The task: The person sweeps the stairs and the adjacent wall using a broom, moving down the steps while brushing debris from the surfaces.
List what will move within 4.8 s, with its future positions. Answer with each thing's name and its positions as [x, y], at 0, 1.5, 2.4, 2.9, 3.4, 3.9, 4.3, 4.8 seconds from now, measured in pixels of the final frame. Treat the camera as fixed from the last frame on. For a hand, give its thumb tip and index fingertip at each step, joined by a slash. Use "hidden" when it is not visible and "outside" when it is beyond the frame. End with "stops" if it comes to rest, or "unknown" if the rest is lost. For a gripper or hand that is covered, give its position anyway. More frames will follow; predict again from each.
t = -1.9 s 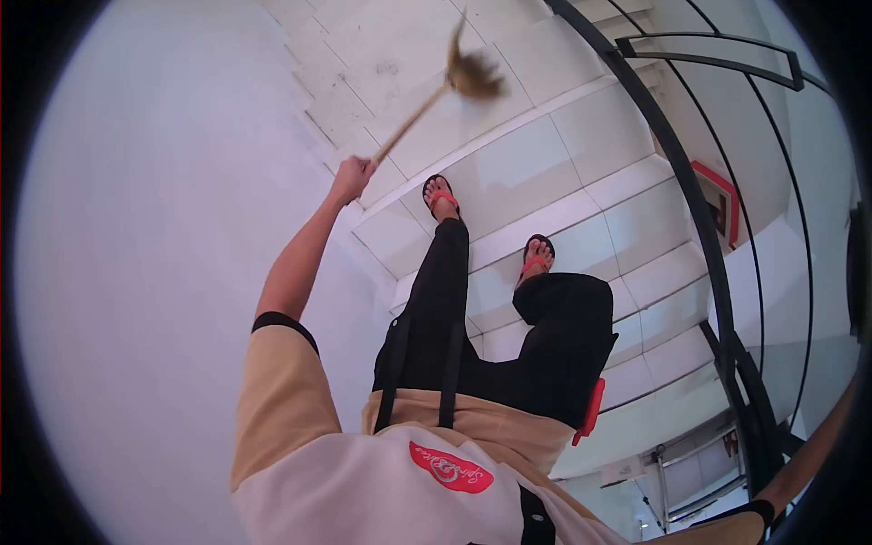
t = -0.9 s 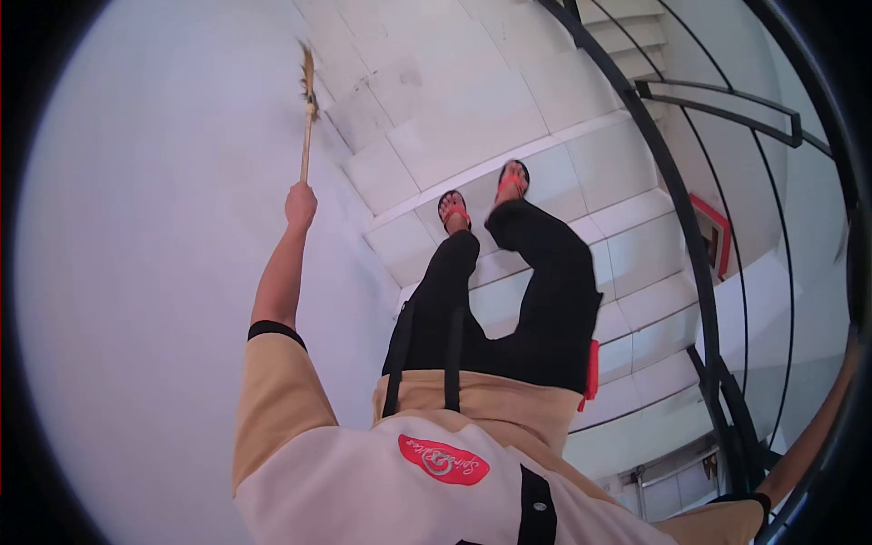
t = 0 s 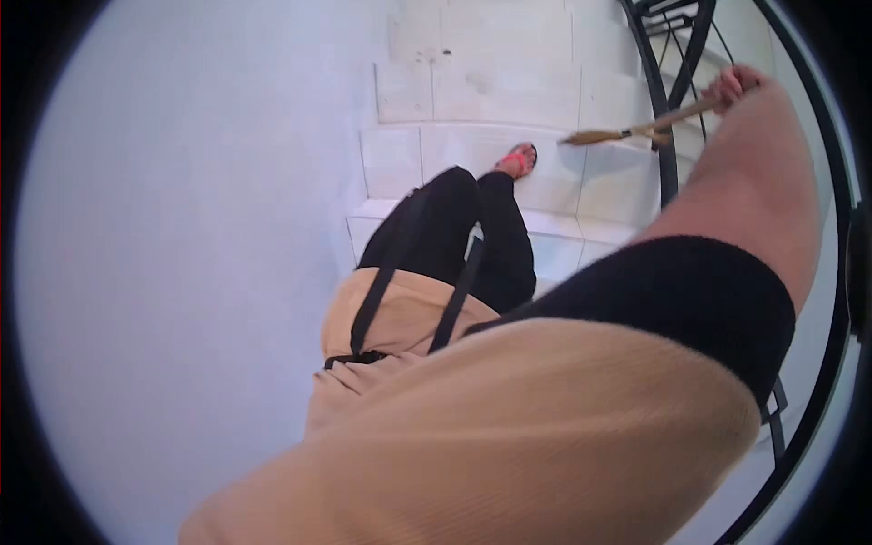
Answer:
straw broom with wooden handle: [640, 129] [417, 60] [396, 91] [379, 81] [513, 45] outside [446, 82] outside
left hand: [562, 28]/[553, 27] [377, 79]/[373, 82] [332, 114]/[326, 113] [333, 95]/[329, 95] [428, 78]/[420, 81] [394, 41]/[388, 46] [398, 80]/[395, 82] outside
right hand: [730, 543]/outside [740, 530]/[746, 534] [746, 516]/[751, 522] [744, 515]/[748, 520] [738, 515]/[742, 522] [736, 513]/[738, 522] [732, 520]/[731, 529] [800, 458]/[793, 466]

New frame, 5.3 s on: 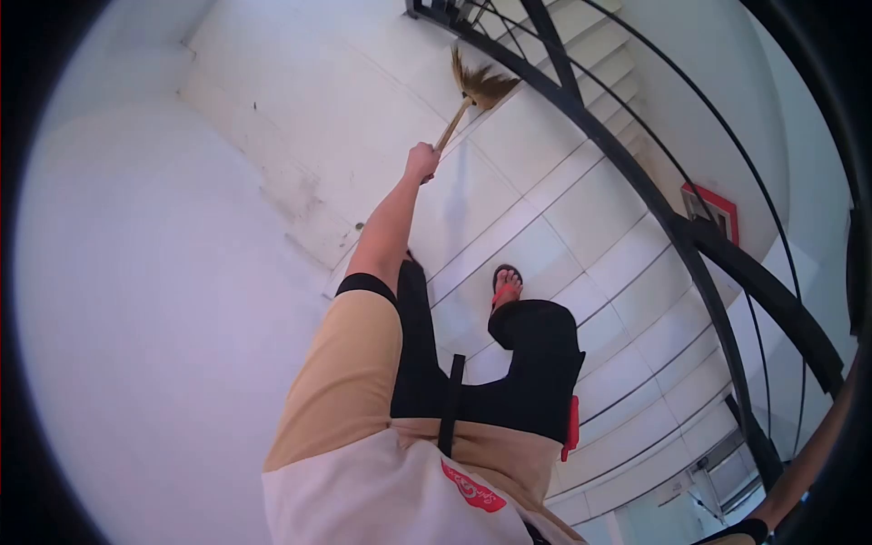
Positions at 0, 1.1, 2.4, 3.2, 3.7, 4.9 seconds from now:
straw broom with wooden handle: [463, 108] [260, 232] hidden [236, 142] [305, 185] [350, 84]
left hand: [427, 157]/[423, 166] [259, 302]/[258, 301] unknown

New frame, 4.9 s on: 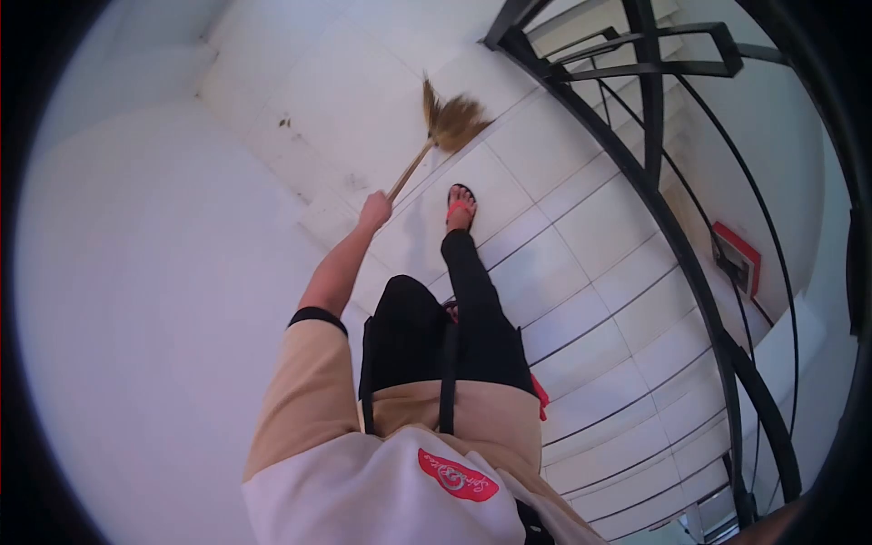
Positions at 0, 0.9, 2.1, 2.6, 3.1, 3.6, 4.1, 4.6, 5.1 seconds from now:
straw broom with wooden handle: [425, 149] [289, 264] [213, 186] [309, 141] [209, 202] [305, 295] [257, 149] [242, 245] [256, 249]
left hand: [388, 199]/[383, 202] [283, 308]/[284, 312] [271, 273]/[263, 265] [334, 344]/[305, 331] [194, 451]/[187, 450] stops

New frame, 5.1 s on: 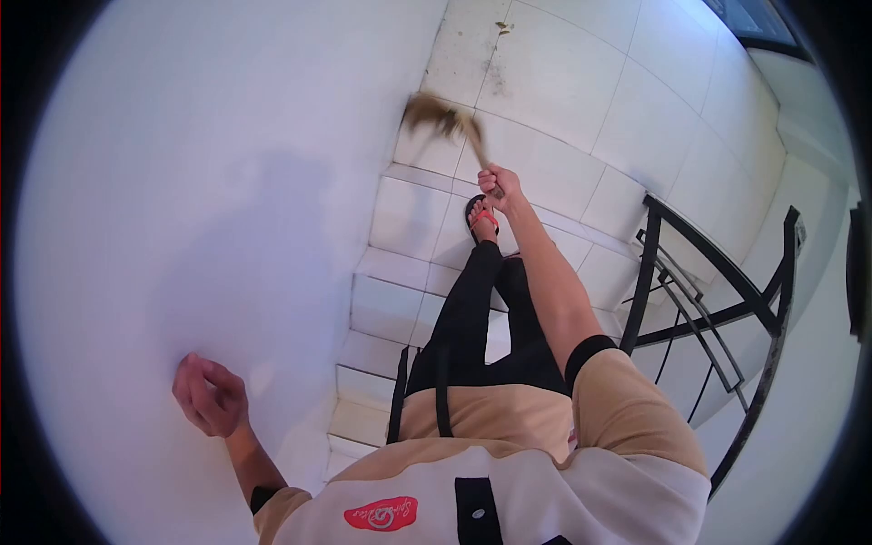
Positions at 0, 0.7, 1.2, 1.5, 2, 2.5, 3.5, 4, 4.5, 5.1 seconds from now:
straw broom with wooden handle: [473, 136] [513, 94] [476, 147] [480, 152] [515, 142] [448, 285] [488, 149] [409, 343] [427, 259] [474, 167]
left hand: [194, 361]/[190, 359] [192, 357]/[187, 354] [187, 350]/[182, 348] [188, 346]/[181, 343] [187, 343]/[182, 340] [184, 345]/[181, 342] [183, 341]/[181, 338] [182, 328]/[182, 324] stops
right hand: [490, 169]/[490, 175] [514, 205]/[509, 212] [505, 239]/[498, 237] [501, 197]/[496, 201] [528, 186]/[528, 198] [553, 350]/[548, 356] [552, 262]/[544, 247] [466, 362]/[465, 367] [551, 381]/[540, 355] [547, 259]/[537, 243]

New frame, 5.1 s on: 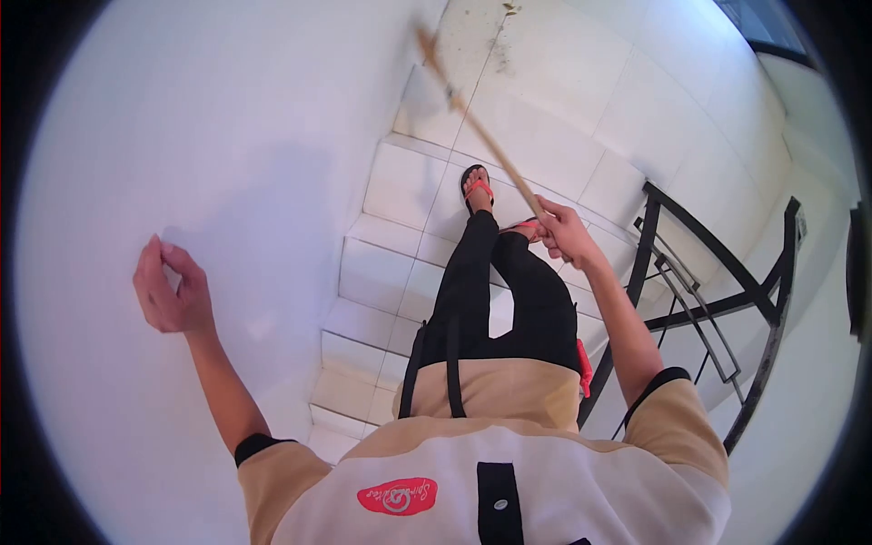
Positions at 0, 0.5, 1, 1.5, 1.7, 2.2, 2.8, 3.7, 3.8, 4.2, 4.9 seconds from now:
straw broom with wooden handle: [470, 120] [613, 99] [604, 171] [665, 31] [691, 80] [620, 123] [532, 2] [513, 28] [542, 8] [643, 21] [688, 34]
left hand: [156, 243]/[153, 237] [153, 251]/[148, 245] [158, 239]/[153, 235] [364, 133]/[362, 123] [481, 131]/[473, 119] [515, 106]/[480, 90] [441, 111]/[417, 103] [439, 112]/[419, 107] [442, 114]/[422, 110] [453, 114]/[433, 107] [463, 119]/[444, 112]
right hand: [542, 215]/[533, 200] [594, 222]/[603, 210] [613, 193]/[614, 193] [648, 144]/[656, 135] [687, 163]/[690, 156] [602, 158]/[602, 159] [521, 62]/[521, 62] [534, 49]/[536, 50] [558, 36]/[556, 34] [638, 85]/[633, 86] [673, 106]/[665, 106]

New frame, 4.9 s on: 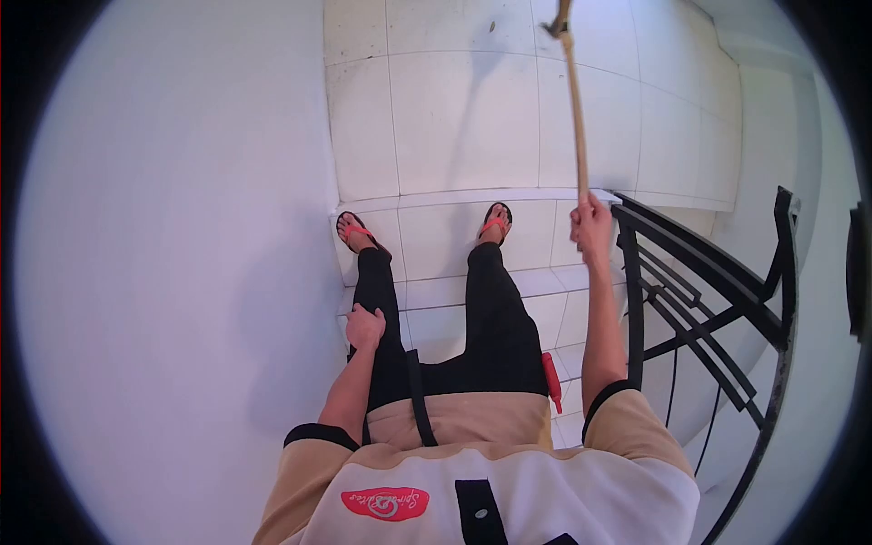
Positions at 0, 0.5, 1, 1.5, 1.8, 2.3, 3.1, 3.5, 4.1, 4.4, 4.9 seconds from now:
straw broom with wooden handle: [571, 65] [436, 77] [607, 41] [595, 61] [389, 165] [647, 145] [565, 123] [685, 73] [553, 29] [406, 129] [386, 56]
left hand: [377, 312]/[358, 311] [379, 311]/[361, 312] [377, 314]/[359, 313] [376, 310]/[359, 310] [379, 307]/[361, 307] [387, 306]/[369, 306] [125, 307]/[87, 304] unknown
right hand: [583, 196]/[575, 196] [507, 186]/[504, 172] [619, 149]/[617, 143] [609, 173]/[604, 174] [467, 246]/[465, 248] [642, 205]/[639, 205] [587, 176]/[586, 171] [688, 142]/[684, 144] [644, 107]/[639, 107] [525, 110]/[530, 115] [482, 72]/[480, 77]

